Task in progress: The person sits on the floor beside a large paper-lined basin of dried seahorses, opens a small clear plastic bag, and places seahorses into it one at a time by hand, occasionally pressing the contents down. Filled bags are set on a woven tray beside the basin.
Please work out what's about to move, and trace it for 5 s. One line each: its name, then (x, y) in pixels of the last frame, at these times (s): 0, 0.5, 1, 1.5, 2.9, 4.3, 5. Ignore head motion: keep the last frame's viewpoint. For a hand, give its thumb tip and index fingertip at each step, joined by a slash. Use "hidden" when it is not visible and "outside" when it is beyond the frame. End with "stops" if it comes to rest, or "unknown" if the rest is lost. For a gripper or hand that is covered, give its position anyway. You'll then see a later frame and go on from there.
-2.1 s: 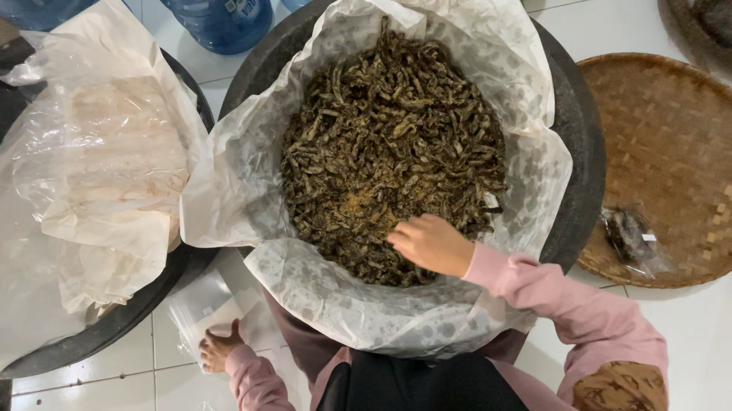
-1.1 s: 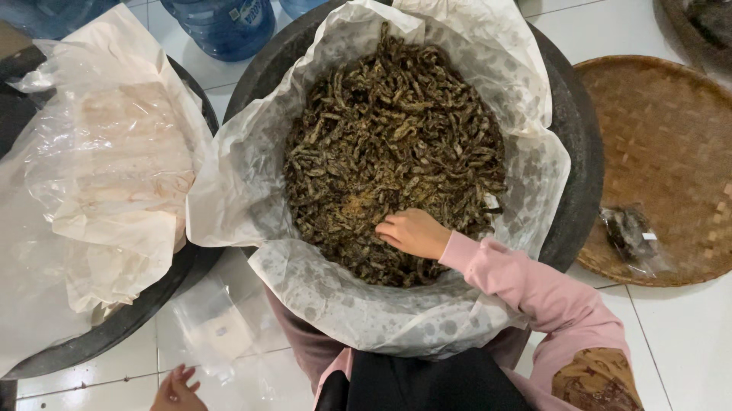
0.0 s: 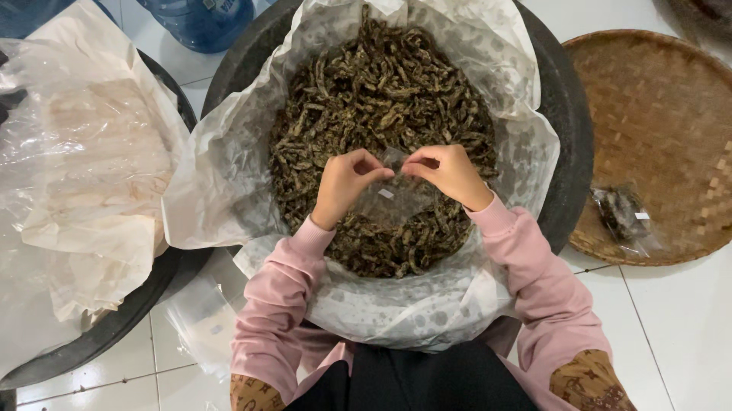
small clear plastic bag with white label: (391, 194) (385, 203) (385, 183) (376, 169) (351, 137) (365, 158) (378, 157)
left hand: (390, 173)/(378, 170) (371, 162)/(373, 162) (378, 181)/(382, 164) (393, 179)/(402, 144) (356, 174)/(328, 111) (358, 188)/(346, 128) (365, 180)/(337, 124)
right hand: (406, 169)/(406, 166) (412, 151)/(407, 145) (404, 188)/(389, 177) (407, 188)/(391, 168) (402, 153)/(418, 129) (410, 157)/(404, 144) (394, 170)/(386, 152)

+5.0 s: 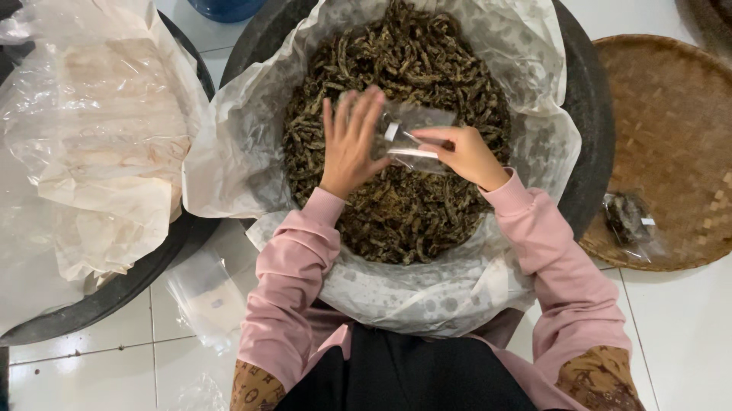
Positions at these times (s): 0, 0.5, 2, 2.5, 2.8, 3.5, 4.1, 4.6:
small clear plastic bag with white label: (409, 137) (382, 122) (376, 128) (365, 123) (397, 140) (384, 126) (366, 116) (361, 112)
dried seahorse: (407, 132) (382, 116) (381, 116) (364, 107) (392, 119) (381, 101) (359, 95) hidden
dried seahorse: hidden hidden hidden hidden hidden hidden (403, 138) (367, 113)
left hand: (392, 161)/(376, 99) (326, 109)/(359, 85) (338, 109)/(374, 83) (316, 103)/(349, 77) (350, 111)/(392, 89) (341, 98)/(379, 77) (315, 94)/(348, 75) (326, 99)/(361, 79)
right hand: (424, 152)/(416, 134) (409, 148)/(402, 138) (408, 162)/(400, 143) (456, 167)/(442, 170) (430, 210)/(420, 193) (426, 186)/(425, 173) (407, 156)/(414, 139) (376, 149)/(380, 132)

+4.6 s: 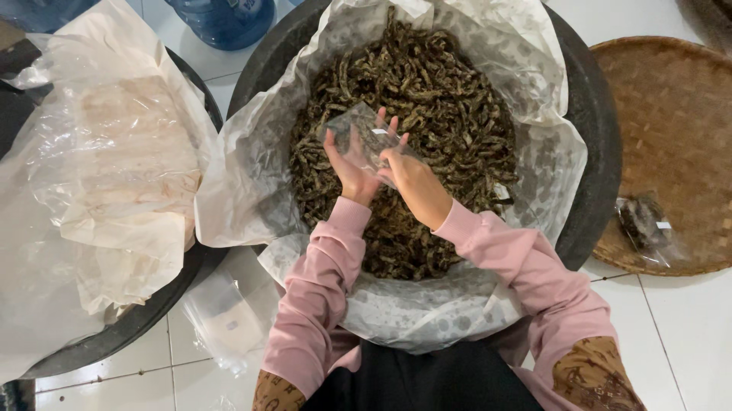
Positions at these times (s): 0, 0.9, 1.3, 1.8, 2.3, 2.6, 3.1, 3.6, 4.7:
small clear plastic bag with white label: (364, 140) (379, 143) (357, 138) (361, 142) (360, 142) (372, 147) (376, 149) (377, 142) (359, 147)
dried seahorse: hidden hidden hidden hidden hidden (469, 161) (388, 153) hidden hidden
left hand: (329, 130)/(363, 108) (341, 129)/(381, 111) (311, 129)/(344, 109) (314, 129)/(347, 108) (316, 129)/(350, 111) (327, 131)/(362, 115) (327, 132)/(374, 114) (340, 130)/(389, 116) (317, 136)/(355, 118)
right hand: (381, 175)/(384, 159) (399, 175)/(385, 157) (478, 154)/(471, 147) (465, 145)/(489, 129) (461, 137)/(469, 133) (478, 163)/(486, 154) (413, 177)/(410, 164) (387, 173)/(381, 156) (416, 198)/(413, 200)

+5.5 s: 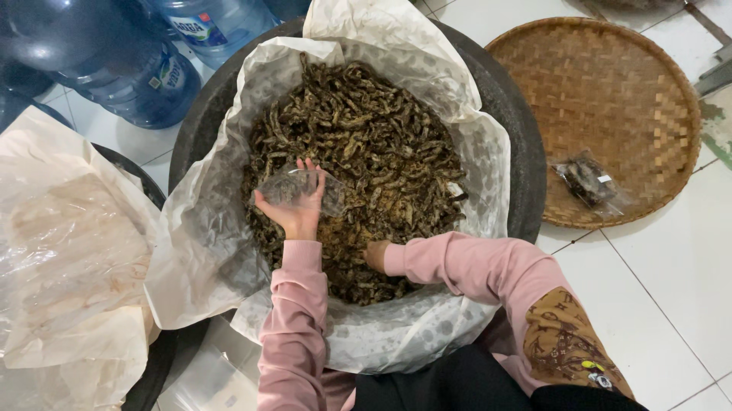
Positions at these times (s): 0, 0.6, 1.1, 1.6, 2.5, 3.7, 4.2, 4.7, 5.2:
small clear plastic bag with white label: (299, 190) (303, 189) (303, 184) (307, 180) (305, 177) (329, 181) (312, 178) (303, 180) (302, 181)
dried seahorse: hidden (367, 239) (340, 172) (309, 181) hidden hidden hidden hidden hidden
left hand: (255, 190)/(286, 167) (254, 188)/(294, 163) (256, 188)/(293, 160) (265, 176)/(307, 155) (273, 178)/(302, 152) (302, 176)/(333, 155) (267, 177)/(292, 156) (260, 181)/(287, 160) (257, 182)/(285, 160)
right hand: (372, 262)/(362, 253) (377, 253)/(373, 243) (343, 177)/(342, 164) (334, 203)/(327, 198) (318, 210)/(313, 199) (331, 195)/(331, 188) (386, 182)/(375, 192) (381, 157)/(386, 142) (361, 148)/(368, 130)

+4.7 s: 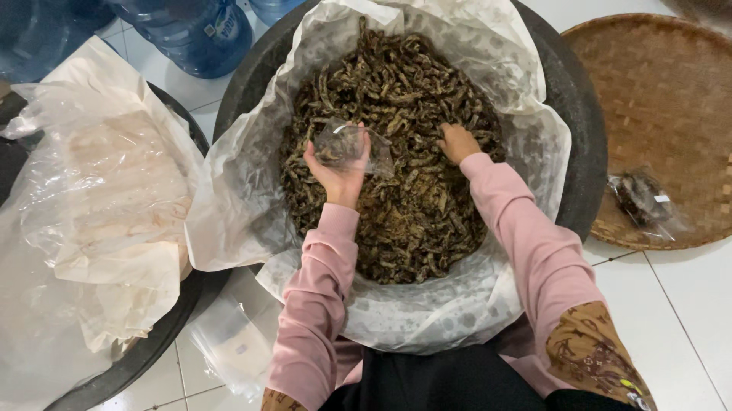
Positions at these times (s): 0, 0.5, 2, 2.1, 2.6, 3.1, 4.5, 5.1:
small clear plastic bag with white label: (351, 147) (350, 148) (379, 156) (378, 155) (365, 143) (361, 146) (378, 148) (364, 145)
left hand: (309, 142)/(338, 124) (306, 142)/(336, 124) (347, 150)/(382, 144) (347, 146)/(385, 140) (326, 141)/(356, 119) (327, 138)/(356, 118) (352, 139)/(388, 124) (333, 138)/(364, 121)
right hand: (432, 137)/(439, 121) (412, 124)/(423, 107) (402, 170)/(383, 147) (402, 171)/(383, 151) (390, 158)/(392, 130) (386, 160)/(387, 136) (383, 165)/(397, 167) (399, 168)/(371, 152)

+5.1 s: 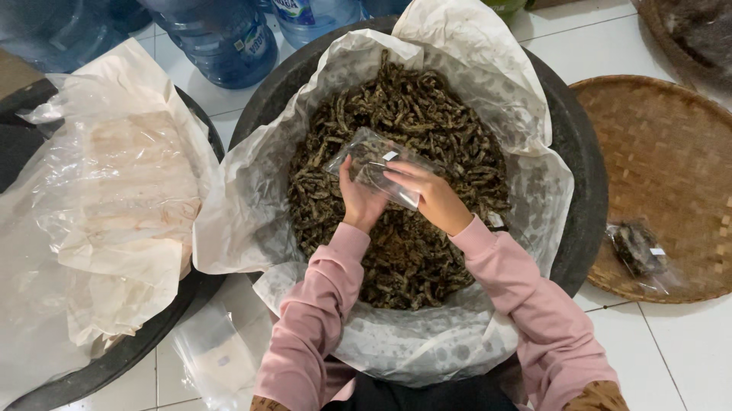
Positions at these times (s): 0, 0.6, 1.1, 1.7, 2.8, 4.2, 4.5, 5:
small clear plastic bag with white label: (379, 167) (393, 171) (354, 159) (340, 154) (373, 165) (402, 271) (401, 274) (388, 271)
left hand: (350, 157)/(381, 144) (366, 158)/(395, 152) (317, 159)/(340, 145) (302, 162)/(326, 147) (341, 157)/(371, 147) (373, 252)/(404, 246) (369, 261)/(398, 254) (357, 260)/(385, 250)
right hand: (410, 192)/(386, 174) (409, 194)/(393, 164) (433, 245)/(426, 222) (410, 250)/(409, 249) (376, 179)/(372, 172) (481, 188)/(470, 181) (465, 210)/(466, 197) (437, 229)/(443, 215)

